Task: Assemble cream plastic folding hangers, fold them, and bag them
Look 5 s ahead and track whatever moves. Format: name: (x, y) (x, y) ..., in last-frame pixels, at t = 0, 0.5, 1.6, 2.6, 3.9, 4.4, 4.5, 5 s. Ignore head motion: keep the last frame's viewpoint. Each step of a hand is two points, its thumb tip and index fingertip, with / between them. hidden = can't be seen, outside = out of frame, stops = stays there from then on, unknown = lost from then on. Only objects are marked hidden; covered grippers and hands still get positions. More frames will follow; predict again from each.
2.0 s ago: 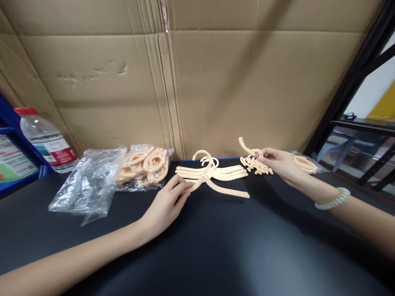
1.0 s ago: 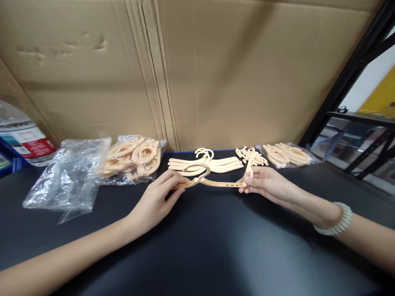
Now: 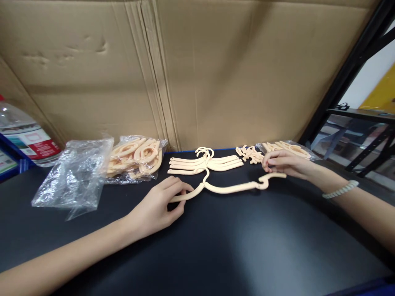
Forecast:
cream plastic hanger body: (204, 183) (210, 194) (206, 191) stops
cream hanger folding arm: (269, 178) (268, 195) (267, 187) stops
cream hanger folding arm: hidden hidden hidden (252, 151) (261, 150) (254, 157) (253, 158) (259, 155)
left hand: (180, 198)/(191, 192) (186, 207)/(198, 205) (176, 172)/(180, 171) (182, 172)/(183, 174) (177, 184)/(175, 186) stops
right hand: (265, 162)/(264, 166) (267, 204)/(260, 194) (251, 159)/(248, 160) (248, 152)/(243, 156) (250, 165)/(251, 162) (249, 170)/(251, 174) (249, 171)/(253, 175) (247, 171)/(254, 171)

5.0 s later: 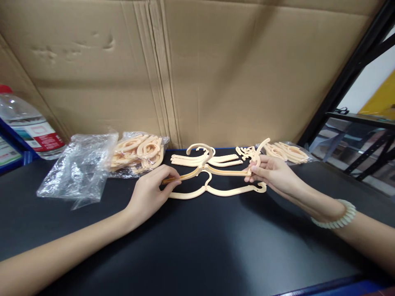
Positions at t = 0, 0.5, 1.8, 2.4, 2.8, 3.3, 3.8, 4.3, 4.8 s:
cream plastic hanger body: (204, 167) (204, 164) (204, 194) (206, 190) stops
cream plastic hanger body: (208, 161) (208, 161) (208, 161) (208, 161) (208, 161) (208, 161) (208, 161) (207, 158) (199, 163)
cream hanger folding arm: (258, 154) (265, 150) (275, 198) (268, 187) (266, 184) (265, 189) stops
cream hanger folding arm: hidden hidden hidden hidden hidden hidden (260, 154) (269, 146) (257, 162)
left hand: (179, 179)/(177, 182) (179, 183)/(178, 184) (174, 204)/(177, 211) (182, 200)/(192, 199) (182, 197)/(190, 198) (181, 191)/(185, 189) (186, 168)/(190, 165) (186, 163)/(189, 163) (182, 180)/(184, 175)
right hand: (247, 168)/(253, 168) (246, 164)/(256, 167) (271, 201)/(259, 185) (264, 198)/(258, 187) (262, 194)/(256, 185) (257, 156)/(256, 158) (258, 164)/(249, 161) (258, 144)/(255, 147) (251, 161)/(248, 163)

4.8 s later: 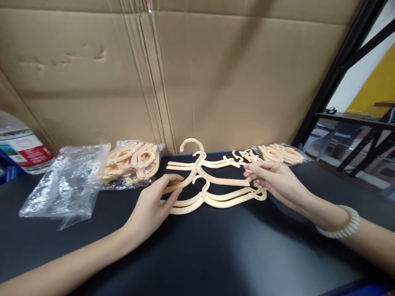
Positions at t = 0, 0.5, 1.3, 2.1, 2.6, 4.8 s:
cream plastic hanger body: (197, 169) (197, 173) (203, 184) (194, 181) (201, 211) (200, 191)
cream hanger folding arm: (254, 166) (264, 159) (254, 169) (265, 164) (261, 186) (261, 186)
left hand: (179, 189)/(181, 183) (180, 190)/(183, 185) (183, 192)/(185, 189) (176, 200)/(175, 202) (176, 224)/(180, 223) (184, 202)/(188, 206)
right hand: (248, 166)/(246, 168) (250, 174)/(251, 173) (249, 181)/(254, 185) (260, 165)/(258, 166) (258, 182)/(253, 179) unknown

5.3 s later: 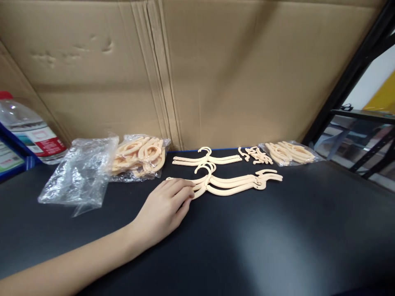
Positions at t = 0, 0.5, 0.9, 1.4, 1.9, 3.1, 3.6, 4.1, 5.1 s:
cream plastic hanger body: (208, 160) (208, 160) (208, 160) (218, 139) (214, 158) (208, 156) (213, 162) (216, 164) (216, 166)
left hand: (190, 197)/(194, 201) (186, 194)/(194, 200) (186, 196)/(193, 200) (177, 182)/(179, 167) (182, 185)/(186, 185) (181, 179)/(183, 183) stops

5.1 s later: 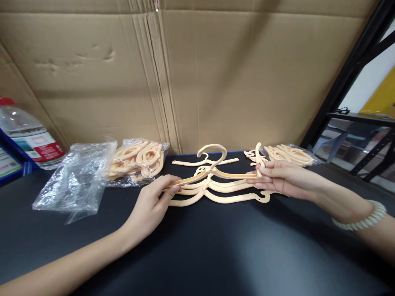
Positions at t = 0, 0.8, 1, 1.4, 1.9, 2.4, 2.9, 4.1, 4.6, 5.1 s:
cream plastic hanger body: (213, 169) (211, 166) (207, 160) (207, 164) (199, 165) (206, 188) (204, 201) (207, 195) (209, 200) (209, 200)
cream hanger folding arm: (259, 159) (261, 155) (267, 152) (264, 153) (270, 158) (290, 183) (292, 228) (275, 196) stops
left hand: (180, 184)/(182, 187) (178, 188)/(182, 194) (178, 185)/(184, 195) (180, 191)/(180, 189) (173, 188)/(173, 190) (167, 206)/(168, 211) (163, 215)/(170, 219) (187, 210)/(192, 214) (180, 169)/(184, 167) (194, 164)/(195, 158)
right hand: (256, 170)/(258, 172) (254, 170)/(258, 172) (256, 166)/(259, 168) (255, 164)/(258, 162) (268, 163)/(268, 158) (291, 165)/(288, 176) (267, 226)/(266, 214) (265, 160)/(267, 165) (257, 157)/(269, 162) unknown

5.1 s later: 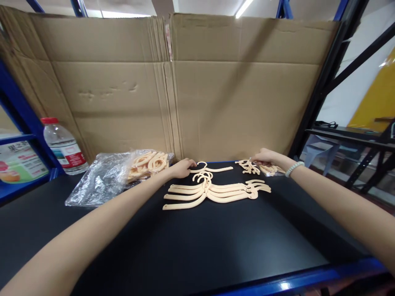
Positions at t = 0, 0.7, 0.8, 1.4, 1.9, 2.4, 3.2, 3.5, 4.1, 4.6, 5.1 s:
cream plastic hanger body: (208, 183) (208, 183) (208, 183) (208, 183) (208, 183) (208, 183) (208, 183) (208, 183) (208, 169) stops
cream plastic hanger body: (207, 187) (207, 187) (207, 187) (207, 187) (207, 187) (207, 187) (207, 187) (207, 187) (207, 173) stops
cream plastic hanger body: (207, 191) (207, 191) (207, 191) (207, 191) (207, 191) (207, 191) (207, 191) (207, 191) (206, 177) stops
cream plastic hanger body: (206, 195) (206, 195) (206, 195) (206, 195) (206, 195) (206, 195) (206, 195) (206, 195) (205, 179) stops
cream plastic hanger body: (205, 169) (203, 160) (203, 159) (203, 180) (201, 181) (200, 176) (204, 197) (201, 204) (205, 181) (204, 182) (204, 184)
cream hanger folding arm: (254, 182) (254, 182) (254, 182) (254, 182) (254, 182) (254, 182) (254, 182) (254, 182) (247, 171) stops
cream hanger folding arm: (256, 186) (256, 186) (256, 186) (256, 186) (256, 186) (256, 186) (256, 186) (256, 186) (249, 175) stops
cream hanger folding arm: hidden (255, 146) (258, 152) (250, 173) (246, 175) (250, 170) (258, 189) (256, 206) (255, 182) (247, 185) (251, 185)

